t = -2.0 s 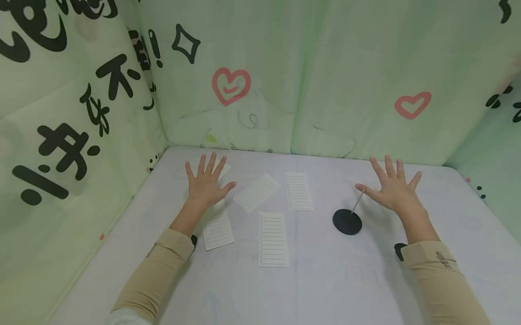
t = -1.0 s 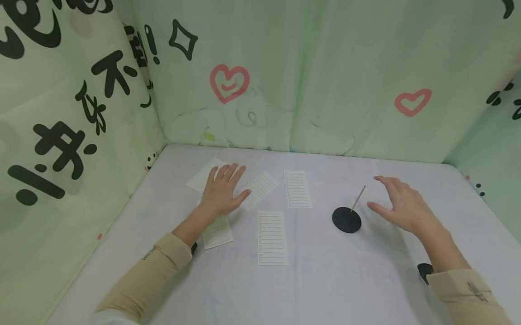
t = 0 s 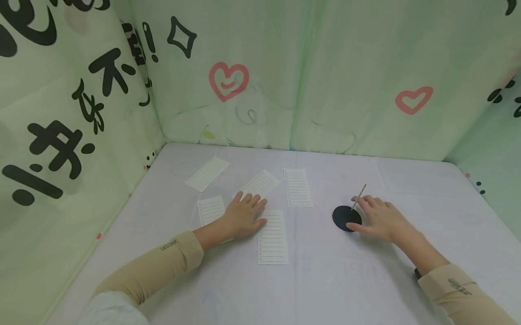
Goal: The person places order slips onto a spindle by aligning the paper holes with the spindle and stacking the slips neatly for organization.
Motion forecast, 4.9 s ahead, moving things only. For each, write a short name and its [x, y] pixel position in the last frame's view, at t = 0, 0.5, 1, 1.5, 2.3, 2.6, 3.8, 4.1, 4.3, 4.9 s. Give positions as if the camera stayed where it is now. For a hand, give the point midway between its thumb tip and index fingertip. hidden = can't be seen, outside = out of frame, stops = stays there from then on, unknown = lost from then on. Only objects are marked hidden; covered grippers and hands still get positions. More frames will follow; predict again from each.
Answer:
white lined order slip: [273, 237] [273, 237] [273, 237] [274, 237] [274, 236] [273, 230] [300, 213] [306, 218] [311, 222] [318, 237]
left hand: [273, 209] [273, 210] [272, 210] [271, 211] [269, 209] [272, 203] [294, 188] [302, 191] [306, 194] [315, 207]
right hand: [355, 211] [352, 216] [352, 216] [352, 216] [352, 216] [351, 216] [361, 208] [380, 193] [377, 195] [348, 209]

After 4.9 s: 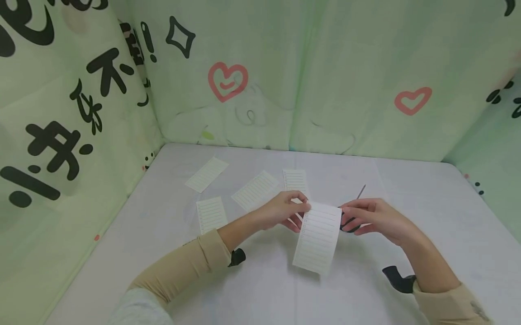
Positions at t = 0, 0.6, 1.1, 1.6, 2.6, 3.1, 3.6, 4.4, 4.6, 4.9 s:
white lined order slip: [317, 237] [318, 239] [333, 213] [342, 199] [341, 198] [341, 199] [337, 209] [330, 224] stops
left hand: [315, 207] [315, 215] [320, 223] [321, 211] [320, 207] [320, 209] [317, 217] [312, 229] stops
right hand: [347, 210] [344, 212] [364, 189] [374, 181] [371, 183] [372, 185] [366, 197] [357, 213] stops

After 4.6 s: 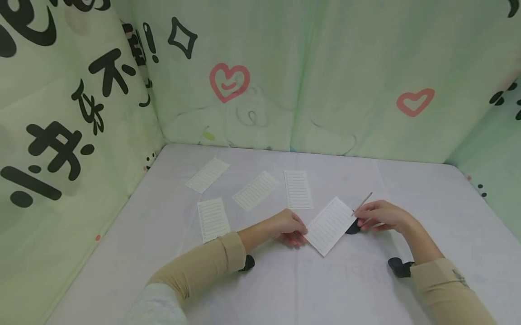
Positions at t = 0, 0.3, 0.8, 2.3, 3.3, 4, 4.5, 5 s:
left hand: [313, 232] [311, 233] [311, 232] [296, 171] [298, 173] [305, 166] stops

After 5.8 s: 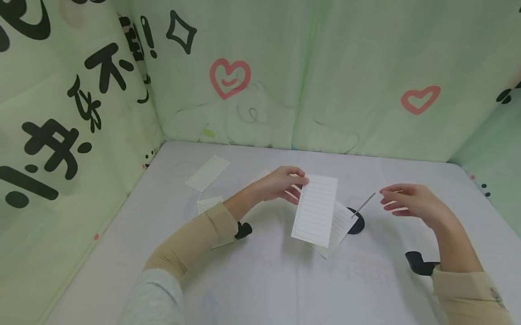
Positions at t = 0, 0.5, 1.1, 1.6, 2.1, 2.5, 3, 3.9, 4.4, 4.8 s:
white lined order slip: [315, 210] [326, 229] [321, 239] [333, 218] [348, 207] [349, 206] [348, 207] [350, 204] stops
left hand: [314, 182] [326, 197] [324, 206] [326, 215] [328, 217] [330, 215] stops
right hand: [385, 191] [371, 195] [352, 213] [368, 199] [383, 193] [382, 191] [381, 191] [382, 188] stops

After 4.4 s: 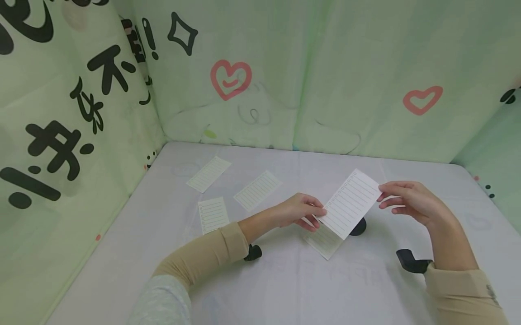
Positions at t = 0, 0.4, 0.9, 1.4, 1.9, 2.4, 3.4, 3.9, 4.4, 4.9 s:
white lined order slip: [350, 204] [349, 203] [347, 203] [341, 213] [336, 224] [335, 228] stops
left hand: [331, 213] [330, 213] [331, 214] [325, 222] [320, 231] [318, 235] [316, 235] [295, 217] [257, 200] [233, 201]
right hand: [382, 188] [381, 188] [378, 187] [372, 200] [365, 212] [363, 218] stops

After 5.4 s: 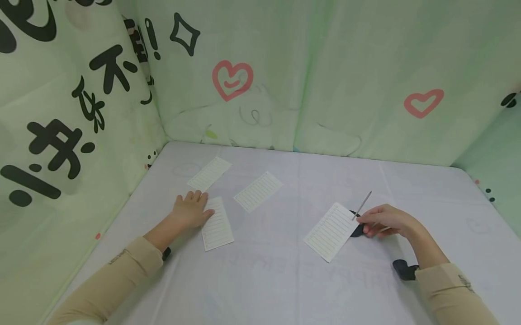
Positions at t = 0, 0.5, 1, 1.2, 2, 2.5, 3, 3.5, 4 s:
white lined order slip: [217, 225] [217, 225] [217, 224] [218, 224] [231, 216] [262, 210] [285, 211] [303, 222] [316, 242]
left hand: [218, 201] [215, 202] [215, 202] [215, 204] [227, 191] [255, 189] [278, 187] [298, 193] [313, 208]
right hand: [362, 222] [362, 222] [362, 222] [362, 222] [362, 222] [362, 222] [371, 213] [390, 185] [345, 205]

